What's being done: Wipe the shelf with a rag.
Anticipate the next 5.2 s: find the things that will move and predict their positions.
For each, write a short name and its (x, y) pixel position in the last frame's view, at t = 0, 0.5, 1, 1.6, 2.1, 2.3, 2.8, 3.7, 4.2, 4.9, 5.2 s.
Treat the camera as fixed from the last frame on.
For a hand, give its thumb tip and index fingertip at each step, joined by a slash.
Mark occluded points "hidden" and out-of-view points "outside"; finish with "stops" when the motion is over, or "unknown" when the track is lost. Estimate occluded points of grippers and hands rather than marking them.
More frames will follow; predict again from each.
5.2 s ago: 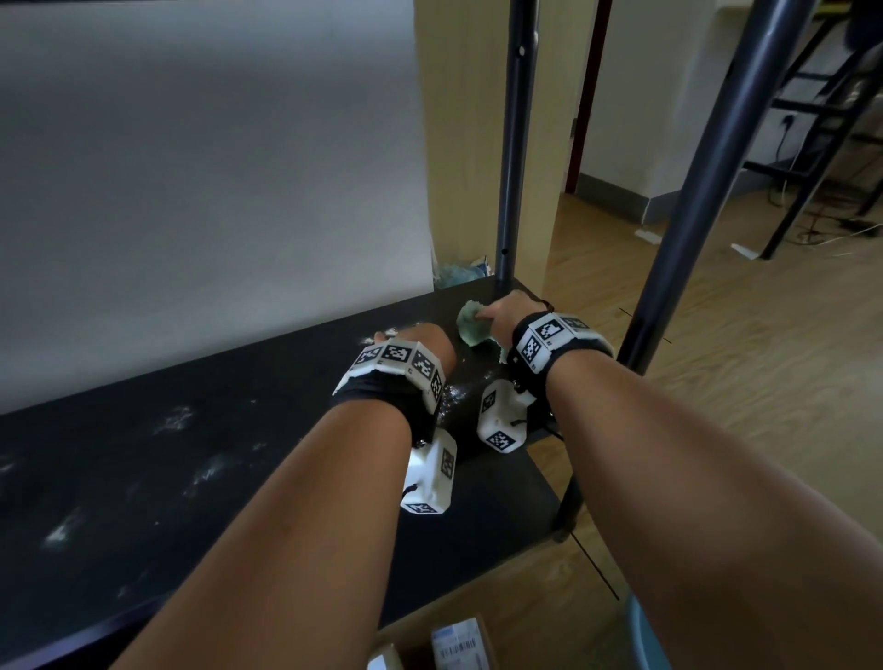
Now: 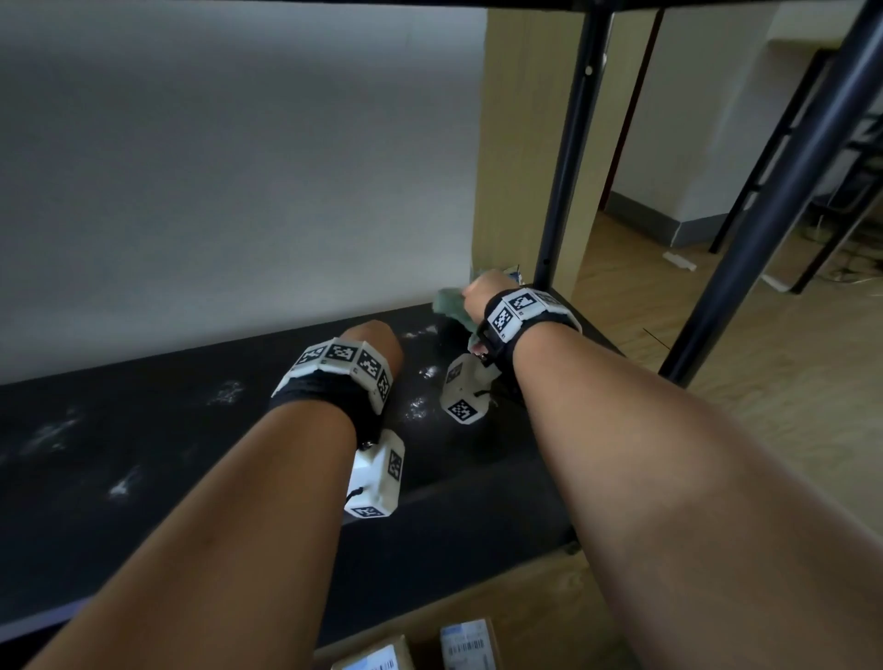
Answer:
green rag: (453, 305) (432, 323) (412, 340) (447, 352) (444, 377) (452, 384) (476, 383) (448, 398) (465, 394) (423, 397) (368, 419)

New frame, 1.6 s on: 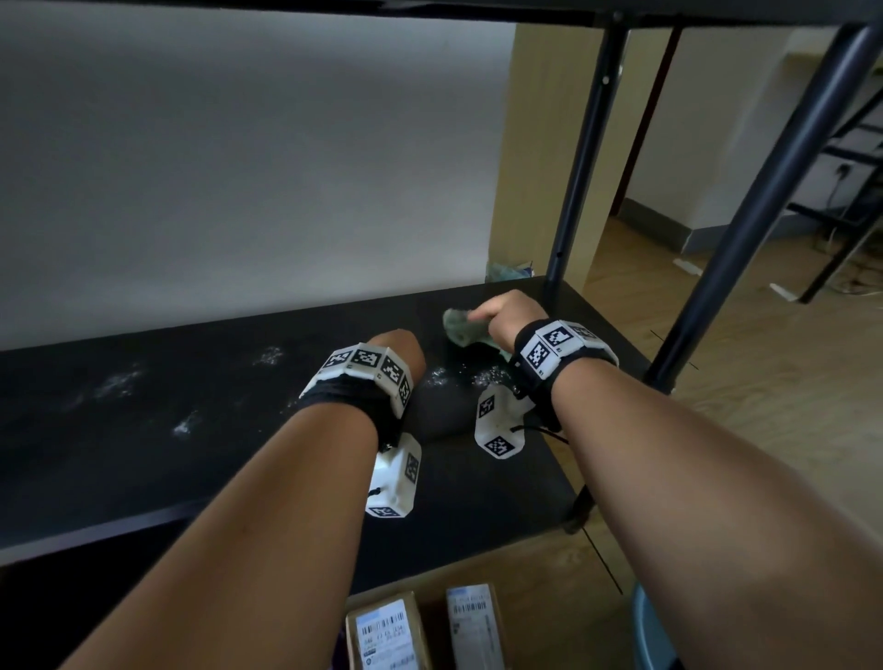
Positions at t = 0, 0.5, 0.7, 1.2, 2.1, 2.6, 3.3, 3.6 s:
green rag: (466, 330) (463, 352) (470, 358) (492, 359) (467, 369) (483, 365) (445, 366) (396, 381)
left hand: (397, 381)/(403, 383) (410, 364)/(408, 374) (414, 384)/(416, 390) (431, 375)/(426, 371) (375, 388)/(383, 359) (376, 436)/(369, 373) (343, 430)/(348, 371) (330, 419)/(336, 372)
right hand: (481, 323)/(472, 318) (473, 354)/(472, 347) (488, 352)/(478, 347) (505, 388)/(513, 362) (468, 385)/(496, 372) (493, 386)/(518, 359) (455, 388)/(472, 363) (394, 404)/(421, 380)

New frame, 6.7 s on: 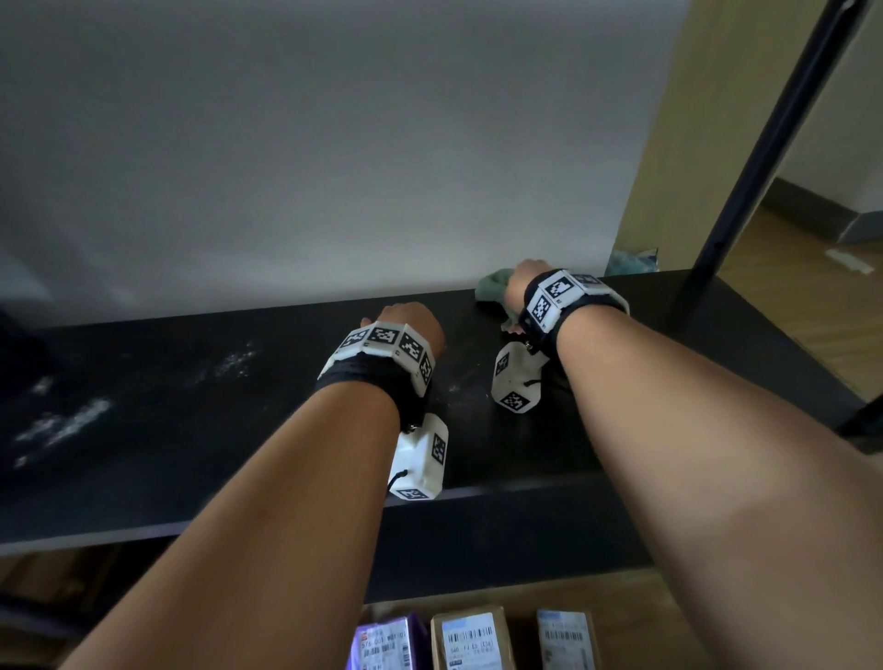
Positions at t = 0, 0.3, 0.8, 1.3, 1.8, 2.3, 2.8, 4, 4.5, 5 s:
green rag: (494, 290) (455, 302) (447, 362) (489, 364) (450, 397) (481, 413) (454, 440) (406, 386) (323, 396) (383, 372)
left hand: (419, 335)/(413, 335) (410, 336)/(403, 333) (397, 378)/(390, 365) (407, 400)/(376, 373) (351, 440)/(351, 402) (343, 472)/(349, 431) (289, 507)/(301, 448) (255, 482)/(244, 447) (262, 473)/(257, 476) (263, 458)/(257, 445)
right hand: (496, 293)/(505, 291) (462, 297)/(459, 283) (451, 361)/(456, 353) (501, 384)/(518, 375) (470, 399)/(469, 388) (490, 447)/(488, 423) (452, 436)/(481, 455) (404, 376)/(429, 390) (297, 416)/(351, 388) (371, 376)/(393, 392)

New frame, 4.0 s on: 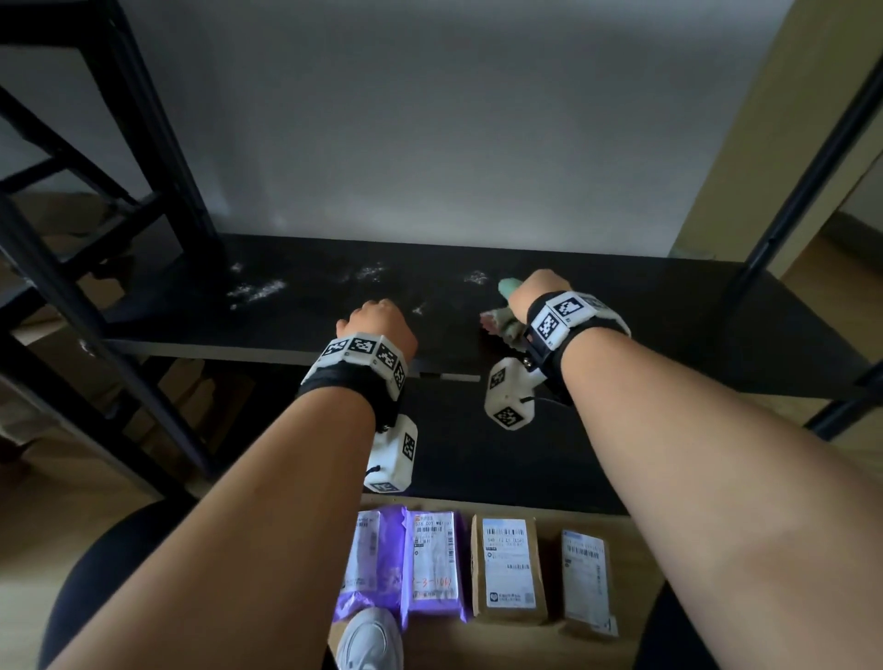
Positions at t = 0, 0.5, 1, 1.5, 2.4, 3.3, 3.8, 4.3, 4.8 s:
green rag: (508, 294) (444, 295) (492, 282) (481, 263) (465, 257) (461, 247) (443, 244) (420, 268) (457, 271)
left hand: (398, 337)/(387, 319) (401, 334)/(397, 335) (400, 327)/(393, 322) (415, 312)/(393, 305) (415, 303)/(402, 290) (416, 304)/(413, 308) (408, 296)/(414, 297) (391, 295)/(397, 290) (366, 335)/(371, 322)
right hand: (510, 284)/(523, 303) (431, 299)/(460, 298) (483, 283)/(496, 300) (477, 259)/(495, 275) (453, 264)/(472, 275) (464, 255)/(469, 263) (437, 249)/(448, 259) (431, 270)/(434, 267) (467, 277)/(478, 272)

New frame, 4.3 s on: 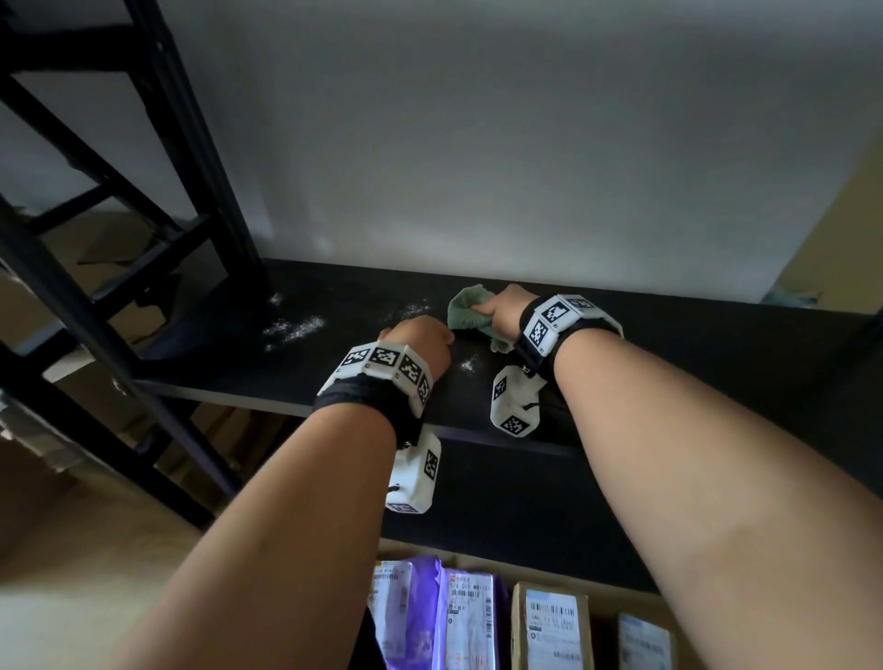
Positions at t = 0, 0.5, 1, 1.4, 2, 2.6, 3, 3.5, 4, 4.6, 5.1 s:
green rag: (470, 309) (514, 317) (468, 345) (456, 366) (440, 374) (473, 372) (396, 346) (455, 323) (412, 308) (391, 296) (451, 276)
left hand: (438, 346)/(444, 336) (408, 396)/(414, 377) (412, 399)/(412, 385) (418, 412)/(420, 412) (381, 410)/(387, 398) (340, 407)/(351, 399) (334, 388)/(348, 384) (351, 373)/(356, 366) (366, 365)/(356, 357) (372, 368)/(357, 352) (373, 369)/(356, 353)
right hand: (484, 313)/(486, 308) (527, 328)/(539, 319) (491, 355)/(481, 344) (460, 367)/(486, 368) (444, 375)/(463, 383) (476, 380)/(501, 360) (392, 357)/(419, 344) (453, 332)/(479, 317) (418, 303)/(427, 310) (403, 317)/(390, 323) (442, 286)/(453, 291)

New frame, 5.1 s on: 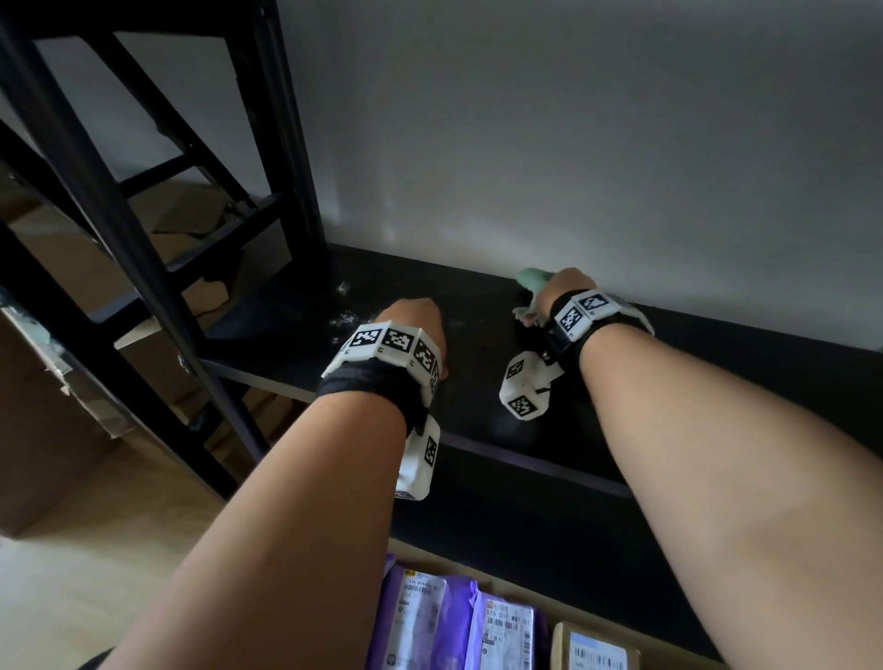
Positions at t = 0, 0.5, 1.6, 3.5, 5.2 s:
green rag: (533, 285) (455, 291) (412, 353) (350, 315) (365, 265)
left hand: (442, 376)/(424, 357) (443, 374)/(436, 360) (343, 398)/(353, 381) (285, 369)/(293, 356) (308, 320)/(301, 316)
right hand: (520, 293)/(533, 301) (472, 298)/(464, 289) (414, 369)/(436, 370) (366, 324)/(366, 316) (377, 271)/(376, 261)

